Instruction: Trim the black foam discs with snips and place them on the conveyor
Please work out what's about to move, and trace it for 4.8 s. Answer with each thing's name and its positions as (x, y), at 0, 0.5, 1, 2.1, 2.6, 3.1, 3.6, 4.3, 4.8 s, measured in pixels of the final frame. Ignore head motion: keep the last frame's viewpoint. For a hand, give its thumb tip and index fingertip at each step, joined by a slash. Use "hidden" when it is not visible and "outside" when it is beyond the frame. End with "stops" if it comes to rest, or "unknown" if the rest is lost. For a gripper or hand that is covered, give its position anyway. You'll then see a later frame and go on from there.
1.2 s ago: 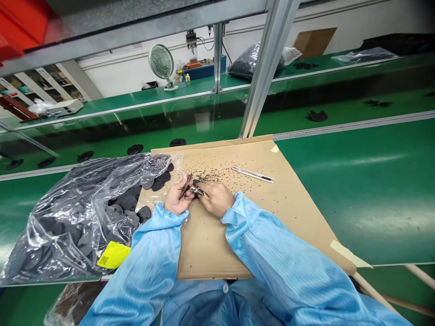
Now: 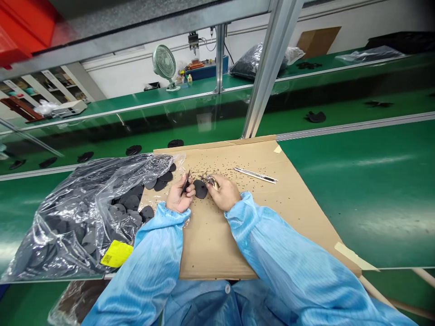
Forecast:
small metal snips: (212, 183) (201, 188) (222, 183) (218, 178) (215, 183) (214, 188) (229, 178) (222, 179) (219, 180)
stack of black foam discs: (186, 184) (184, 168) (198, 176) (201, 182) (197, 179) (201, 182) (192, 172) (201, 140) (201, 140)
single black foam disc: (200, 189) (200, 189) (209, 184) hidden hidden hidden hidden hidden hidden
left hand: (188, 174)/(189, 173) (183, 172)/(177, 170) (202, 181)/(199, 172) (205, 184)/(203, 175) (200, 180)/(199, 176) (201, 185)/(200, 183) (198, 169)/(194, 163) (198, 158)/(195, 154) (151, 219)/(149, 206)
right hand: (208, 185)/(205, 182) (202, 189)/(199, 184) (211, 181)/(213, 181) (205, 184)/(209, 177) (204, 185)/(204, 178) (206, 186)/(201, 185) (219, 172)/(223, 175) (210, 179)/(221, 171) (207, 179)/(213, 175)

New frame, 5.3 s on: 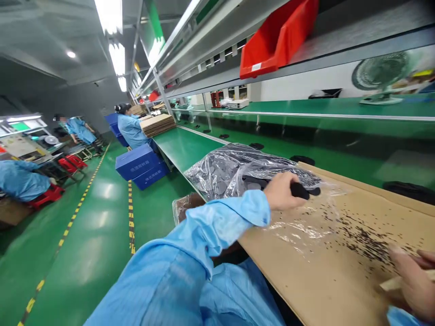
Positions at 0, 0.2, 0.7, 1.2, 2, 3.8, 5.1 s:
small metal snips: outside outside outside (396, 263) (400, 264) (393, 259) (395, 261)
stack of black foam discs: (299, 190) (314, 201) (353, 229) (352, 234) (348, 232) hidden (355, 229)

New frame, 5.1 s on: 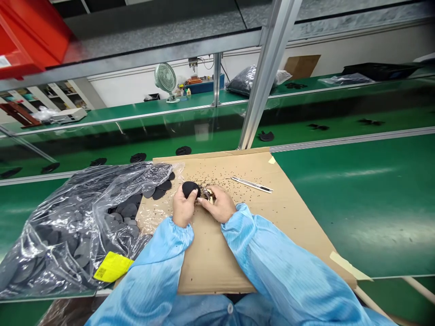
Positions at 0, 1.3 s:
small metal snips: (208, 195) (220, 188)
right hand: (199, 199)/(203, 191) (213, 186)/(214, 185)

